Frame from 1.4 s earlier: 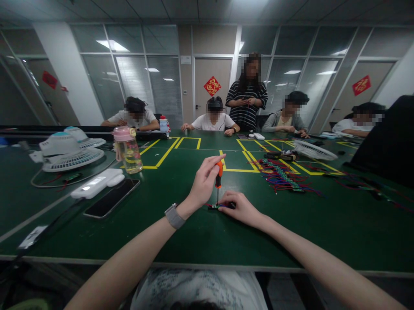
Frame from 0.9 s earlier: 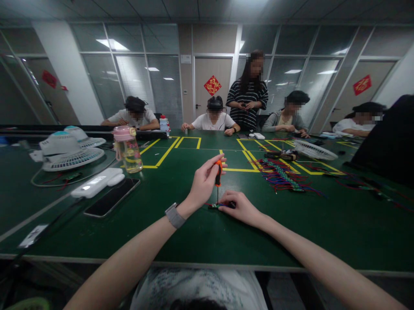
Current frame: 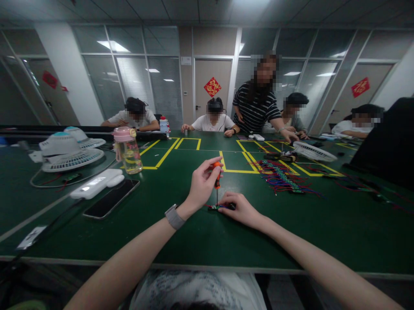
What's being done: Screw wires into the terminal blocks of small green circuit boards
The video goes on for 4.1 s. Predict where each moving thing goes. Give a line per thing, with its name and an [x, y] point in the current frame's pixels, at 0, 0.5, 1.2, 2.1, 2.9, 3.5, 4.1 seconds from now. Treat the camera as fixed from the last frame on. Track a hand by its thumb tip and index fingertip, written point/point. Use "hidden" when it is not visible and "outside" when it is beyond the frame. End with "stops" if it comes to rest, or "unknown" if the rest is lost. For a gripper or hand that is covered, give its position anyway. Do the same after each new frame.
orange and black screwdriver: [217, 181] [215, 182] [216, 181] [217, 181] [216, 179] [209, 190] [203, 198]

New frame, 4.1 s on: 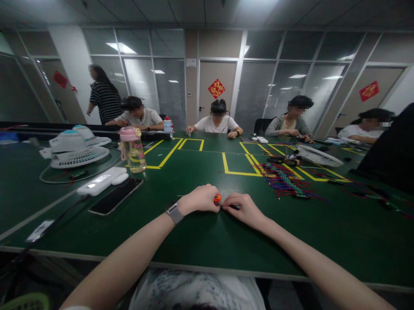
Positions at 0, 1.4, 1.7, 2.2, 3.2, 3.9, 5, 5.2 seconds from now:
orange and black screwdriver: [206, 199] [196, 177] [199, 179] [198, 179] [199, 181] stops
small green circuit board with wires: [221, 207] [235, 215] [304, 217] [313, 214] [313, 216] [303, 200] [296, 191] [296, 190]
left hand: [218, 210]/[217, 206] [218, 179]/[215, 174] [220, 181]/[217, 177] [220, 181]/[216, 178] [221, 183]/[217, 180] stops
right hand: [225, 208]/[221, 210] [244, 220]/[236, 221] [311, 226]/[306, 221] [322, 220]/[318, 217] [320, 222]/[316, 223] [307, 212]/[303, 201] [299, 201]/[296, 191] [299, 199]/[295, 190]

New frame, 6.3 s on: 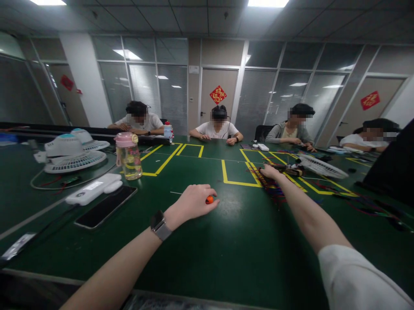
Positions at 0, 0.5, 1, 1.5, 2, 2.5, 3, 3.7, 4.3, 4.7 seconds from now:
orange and black screwdriver: [198, 197] [198, 198] [198, 197] [198, 196] [195, 181] [208, 192] [209, 193] [211, 195] stops
small green circuit board with wires: [260, 170] [247, 172] [234, 174] [219, 176] [210, 214] [213, 219] stops
left hand: [219, 201]/[216, 199] [220, 201]/[217, 199] [219, 201]/[217, 198] [220, 201]/[217, 198] [209, 172]/[214, 174] [208, 170]/[211, 178] [211, 172]/[213, 179] [213, 173]/[215, 182] stops

